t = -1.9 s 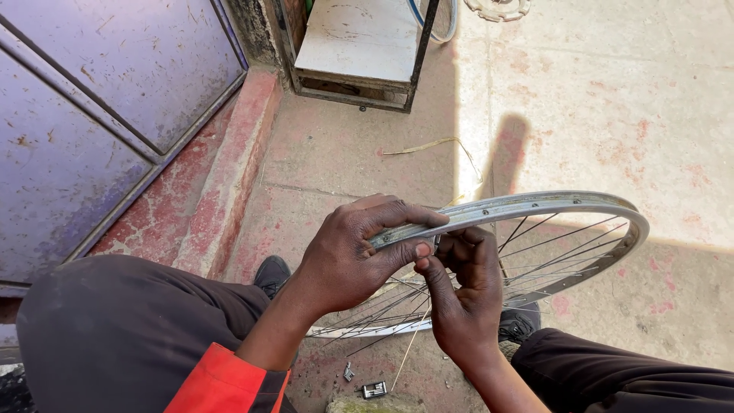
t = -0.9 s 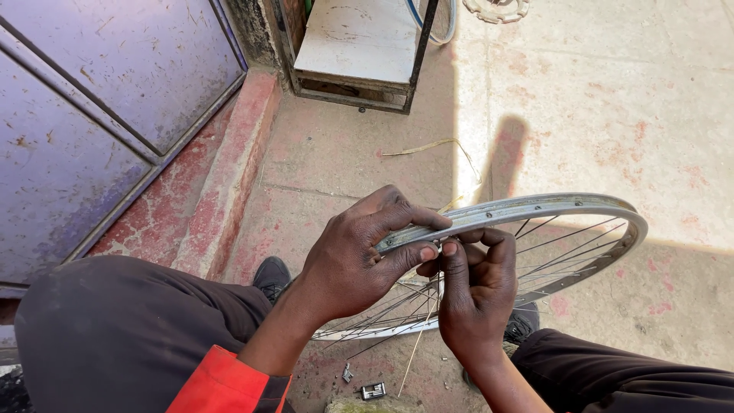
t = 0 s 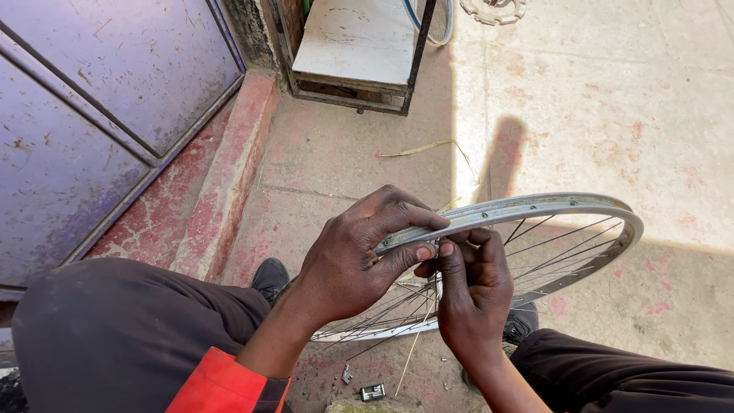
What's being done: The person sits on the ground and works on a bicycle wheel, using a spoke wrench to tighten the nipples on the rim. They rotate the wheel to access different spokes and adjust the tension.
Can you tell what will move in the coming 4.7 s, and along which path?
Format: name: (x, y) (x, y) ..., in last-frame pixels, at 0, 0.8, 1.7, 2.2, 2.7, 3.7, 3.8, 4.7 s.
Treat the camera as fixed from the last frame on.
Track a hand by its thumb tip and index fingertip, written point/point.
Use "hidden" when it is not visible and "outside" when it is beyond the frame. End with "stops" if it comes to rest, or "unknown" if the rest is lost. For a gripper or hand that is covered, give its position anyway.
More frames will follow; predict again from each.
silver spoked bicycle wheel: (473, 266) (471, 265) (470, 267) (468, 268) (468, 267) (471, 275) (477, 274) (432, 300)
round metal spoke wrench: (438, 247) (436, 242) (431, 249) (417, 270) (417, 265) (438, 279) (437, 278) (416, 321)
left hand: (427, 254)/(438, 228) (425, 250)/(434, 226) (420, 260)/(440, 226) (414, 251)/(434, 228) (417, 249)/(432, 225) (408, 242)/(432, 226) (410, 234)/(431, 227) (391, 274)/(409, 273)
right hand: (444, 248)/(449, 234) (444, 245)/(456, 234) (415, 265)/(425, 242) (410, 257)/(402, 268) (424, 263)/(416, 250) (435, 269)/(412, 257) (438, 285)/(413, 265) (418, 320)/(389, 302)

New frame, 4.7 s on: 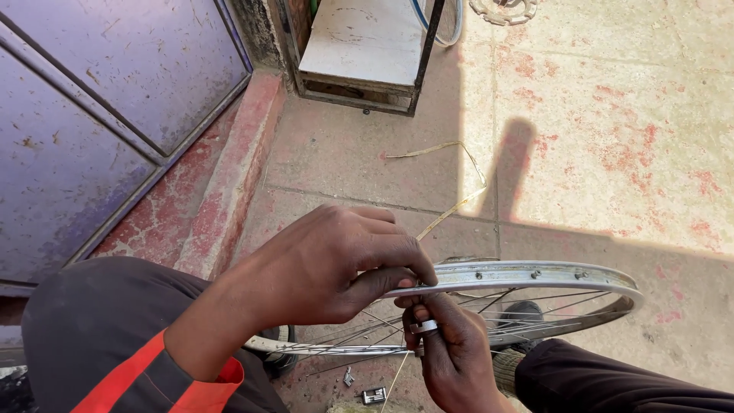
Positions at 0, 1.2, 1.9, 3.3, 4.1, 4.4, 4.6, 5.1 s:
left hand: (401, 281)/(419, 281) (415, 287)/(421, 268) (429, 281)/(423, 264) (413, 286)/(428, 267) (416, 279)/(426, 279) (425, 281)/(428, 281) (429, 290)/(415, 269) (418, 289)/(418, 279)
right hand: (427, 326)/(398, 307) (431, 333)/(401, 312) (433, 322)/(410, 313) (432, 321)/(405, 309) (426, 316)/(404, 308) (428, 317)/(404, 302) (428, 330)/(409, 283) (427, 327)/(402, 316)

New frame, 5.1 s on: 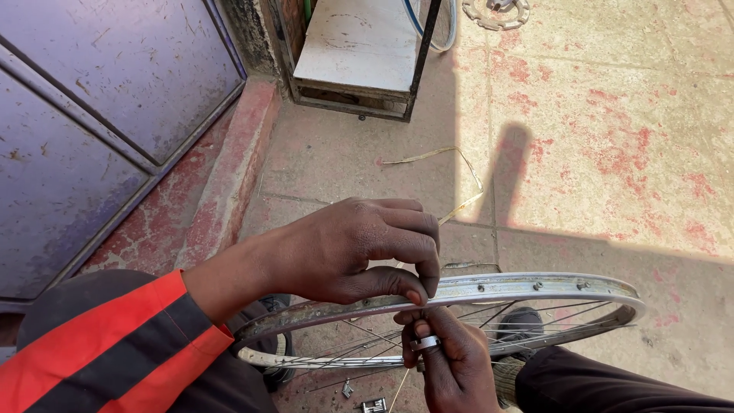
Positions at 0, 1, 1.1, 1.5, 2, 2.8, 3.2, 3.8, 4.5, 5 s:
silver spoked bicycle wheel: (439, 321) (439, 302) (438, 300) (429, 297) (428, 298) (444, 300) (462, 298) (429, 296) (432, 293) (426, 288)
round metal spoke wrench: (425, 343) (449, 302) (449, 300) (453, 294) (450, 297) (393, 363) (489, 291) (478, 287) (465, 281) (462, 278)
left hand: (415, 301)/(415, 290) outside outside outside (348, 366)/(345, 365) (462, 239)/(445, 228) (463, 282)/(470, 255) (440, 255)/(422, 246) (429, 250)/(445, 229) (413, 244)/(412, 227)
right hand: (425, 336)/(400, 326) (446, 291)/(424, 287) (446, 287)/(424, 285) (454, 283)/(433, 280) (449, 283)/(427, 284) (401, 367)/(363, 326) (485, 277)/(476, 252) (363, 391)/(332, 353) (455, 302)/(468, 262) (448, 305)/(464, 249)

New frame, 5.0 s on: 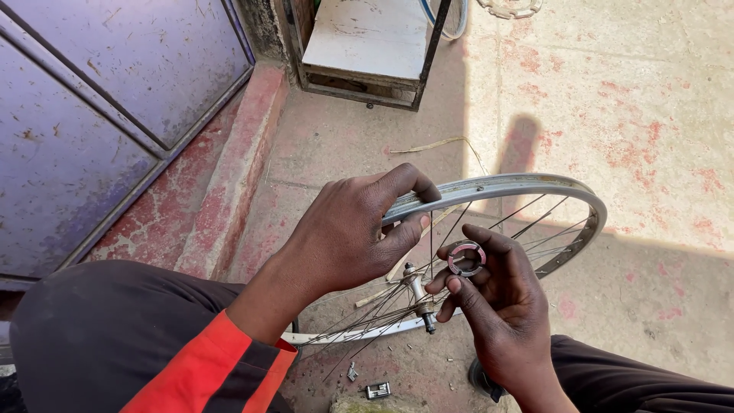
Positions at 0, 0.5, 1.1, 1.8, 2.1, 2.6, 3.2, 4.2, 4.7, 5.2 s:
silver spoked bicycle wheel: (430, 266) (428, 267) (429, 266) (429, 267) (432, 268) (437, 268) (438, 275) stops
round metal spoke wrench: (466, 259) (473, 278) (463, 269) (463, 271) (455, 264) (461, 240) (456, 235) (468, 242) (460, 236) (465, 232)
left hand: (418, 222)/(417, 204) (417, 233)/(428, 204) (417, 237)/(432, 203) (415, 238)/(432, 204) (421, 237)/(434, 209) (429, 237)/(442, 211) (450, 224)/(447, 223) (467, 233)/(463, 228) (460, 224)/(462, 221) (456, 220)/(460, 217)
right hand: (451, 285)/(468, 230) (490, 269)/(468, 288) (450, 291)/(453, 237) (443, 298)/(459, 242) (441, 278)/(450, 239) (452, 247)/(455, 228) (471, 245)/(441, 225) (479, 238)/(488, 227) (452, 251)/(468, 222) (494, 242)/(448, 221)

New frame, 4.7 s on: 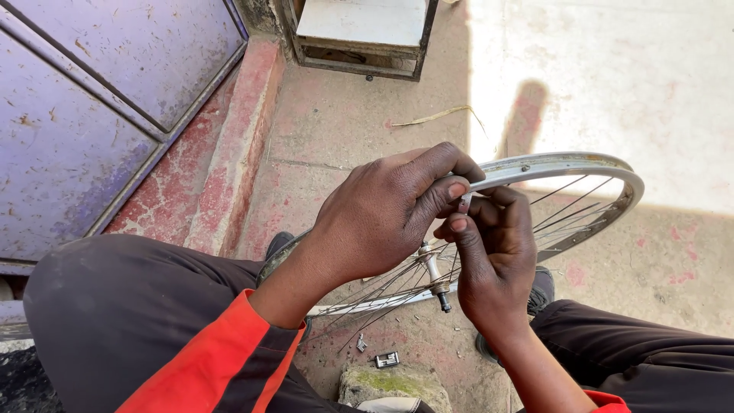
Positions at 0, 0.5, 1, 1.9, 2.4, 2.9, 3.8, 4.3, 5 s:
left hand: (465, 187)/(466, 185) (460, 182)/(464, 180) (463, 181)/(466, 179) (471, 185)/(468, 185) (467, 185)/(464, 182) (459, 194)/(461, 187) (462, 193)/(466, 188) (478, 202)/(472, 191) (462, 194)/(466, 187)
right hand: (456, 219)/(472, 189) (500, 207)/(452, 188) (481, 203)/(485, 182) (493, 200)/(476, 192) (474, 213)/(457, 201) (456, 232)/(484, 187) (449, 229)/(459, 195) (487, 210)/(501, 198) (456, 226)/(451, 202)

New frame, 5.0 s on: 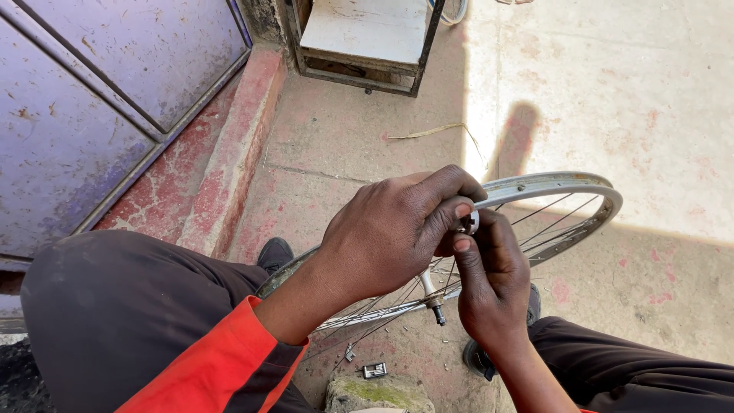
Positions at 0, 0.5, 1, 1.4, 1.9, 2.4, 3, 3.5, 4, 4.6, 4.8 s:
left hand: (466, 210)/(469, 203) (475, 209)/(473, 210) (470, 207)/(470, 204) (468, 215)/(470, 209) (483, 219)/(476, 215) (464, 208)/(468, 207) (464, 213)/(470, 205) (481, 219)/(476, 212) (466, 215)/(476, 206) stops
right hand: (457, 240)/(452, 217) (503, 224)/(463, 214) (488, 226)/(472, 212) (476, 233)/(487, 208) (494, 224)/(496, 216) (467, 241)/(472, 216) (472, 239)/(490, 210) (501, 222)/(475, 219) (457, 243)/(491, 206) (519, 230)/(463, 214) (450, 248)/(485, 203)

